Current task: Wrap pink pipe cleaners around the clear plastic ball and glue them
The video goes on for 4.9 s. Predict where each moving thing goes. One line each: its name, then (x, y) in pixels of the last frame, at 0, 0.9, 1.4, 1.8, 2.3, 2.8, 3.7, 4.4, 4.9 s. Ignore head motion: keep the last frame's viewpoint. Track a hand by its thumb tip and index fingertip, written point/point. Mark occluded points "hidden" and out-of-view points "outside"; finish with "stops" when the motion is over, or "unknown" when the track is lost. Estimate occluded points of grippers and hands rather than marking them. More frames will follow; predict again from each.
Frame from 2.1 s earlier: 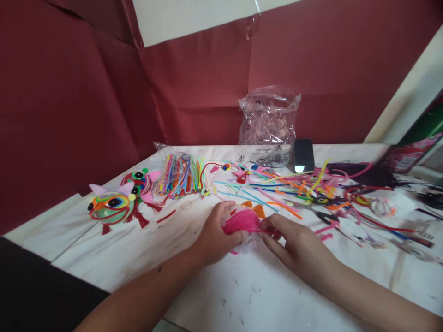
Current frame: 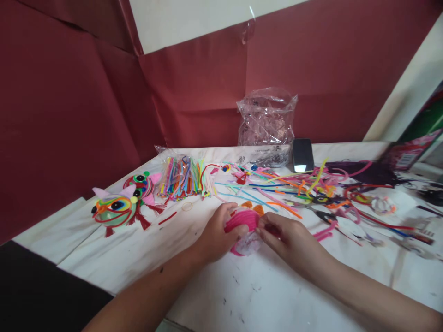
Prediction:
clear plastic ball wrapped in pink pipe cleaners: (242, 231) (242, 229) (242, 230) (240, 223) (238, 219) (229, 210) (230, 210) (234, 216) (237, 218)
white hot glue gun: (418, 249) (418, 249) (418, 249) (418, 249) (418, 249) (418, 249) outside (298, 232) (301, 230)
left hand: (245, 228)/(238, 208) (249, 234)/(237, 210) (245, 230)/(233, 208) (232, 212)/(230, 203) (227, 208)/(229, 199) (223, 199)/(224, 193) (229, 200)/(225, 192) (231, 213)/(224, 198) (234, 215)/(227, 199)
right hand: (259, 228)/(265, 237) (260, 231)/(264, 239) (265, 224)/(258, 227) (292, 210)/(285, 220) (285, 208)/(277, 210) outside/(435, 170) outside (300, 240)/(285, 251) (303, 236)/(295, 261)

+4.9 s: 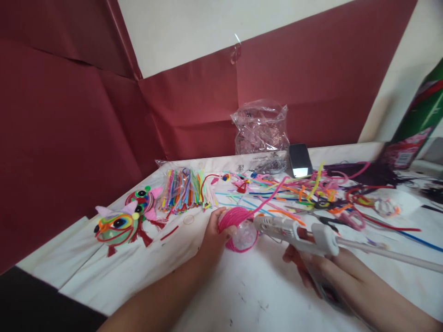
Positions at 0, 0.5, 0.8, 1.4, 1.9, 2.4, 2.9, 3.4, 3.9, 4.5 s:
right hand: (303, 247)/(299, 274) (303, 246)/(300, 275) (307, 245)/(301, 274) (303, 246)/(315, 284) (306, 244)/(312, 279) (303, 251)/(314, 292) (305, 251)/(309, 284) (305, 251)/(309, 283) (306, 252)/(303, 282) (305, 252)/(303, 279)

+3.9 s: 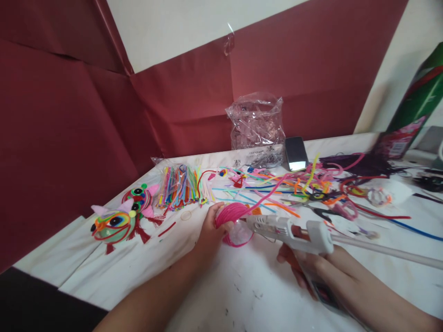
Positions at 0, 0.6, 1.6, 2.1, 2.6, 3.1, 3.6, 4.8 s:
white hot glue gun: (296, 236) (300, 233) (303, 230) (295, 235) (293, 240) (296, 235) (296, 235) hidden
right hand: (296, 242)/(294, 271) (296, 243)/(294, 269) (300, 242)/(303, 271) (296, 243)/(303, 276) (294, 250)/(295, 277) (297, 243)/(304, 274) (299, 243)/(299, 270) (326, 232)/(316, 217)

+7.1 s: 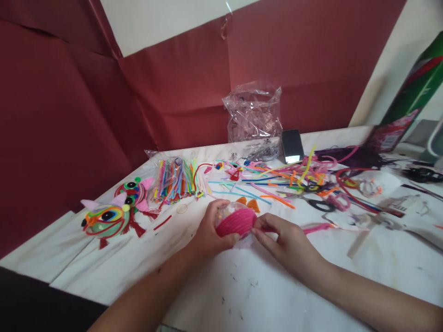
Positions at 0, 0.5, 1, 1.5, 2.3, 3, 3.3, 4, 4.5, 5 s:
clear plastic ball wrapped in pink pipe cleaners: (235, 222) (234, 221) (235, 222) (236, 223) (231, 220) (226, 215) (228, 219) (225, 216) (230, 221) (231, 221)
left hand: (241, 237)/(229, 205) (239, 236)/(224, 203) (244, 237)/(227, 207) (244, 237)/(228, 206) (227, 216)/(220, 201) (215, 205)/(215, 204) (221, 208)/(216, 204) (216, 205)/(213, 202) (224, 209)/(219, 203) (226, 211)/(220, 203)
right hand: (255, 228)/(256, 236) (255, 228)/(256, 234) (255, 230)/(255, 236) (255, 232)/(257, 241) (268, 218)/(261, 213) (256, 239)/(239, 225) (251, 246)/(228, 234) (260, 231)/(261, 238) (251, 242)/(232, 235) (251, 238)/(240, 234)

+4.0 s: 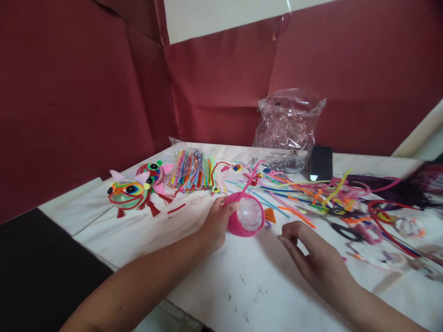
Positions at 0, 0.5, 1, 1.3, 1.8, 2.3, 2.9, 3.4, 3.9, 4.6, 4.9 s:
clear plastic ball wrapped in pink pipe cleaners: (244, 215) (251, 221) (252, 221) (254, 222) (254, 223) (252, 221) (247, 215) (249, 213) (247, 212) (252, 218) (253, 219)
white hot glue gun: outside outside outside outside outside outside outside outside outside (342, 238) (342, 241)
left hand: (238, 202)/(233, 199) (246, 208)/(239, 201) (249, 210)/(240, 201) (253, 215)/(241, 204) (251, 215)/(240, 204) (249, 213)/(239, 203) (248, 210)/(238, 198) (250, 205)/(240, 194) (248, 205)/(238, 194) (252, 220)/(242, 200) (255, 220)/(243, 200)
right hand: (284, 238)/(284, 245) (272, 247)/(254, 235) (272, 243)/(261, 236) (273, 242)/(266, 241) (274, 241)/(274, 250) (273, 239)/(271, 243) (283, 238)/(280, 245) outside outside (334, 253)/(305, 255) (335, 259)/(309, 262)

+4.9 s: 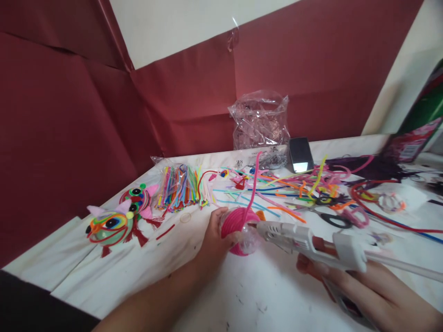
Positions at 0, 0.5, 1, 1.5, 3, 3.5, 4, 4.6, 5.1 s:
right hand: (318, 264)/(300, 269) (316, 272)/(296, 272) (314, 275)/(296, 271) (314, 275)/(296, 271) (314, 278)/(299, 270) (315, 276)/(298, 269) (319, 262)/(306, 269) (322, 255)/(312, 273) (325, 257)/(313, 275)

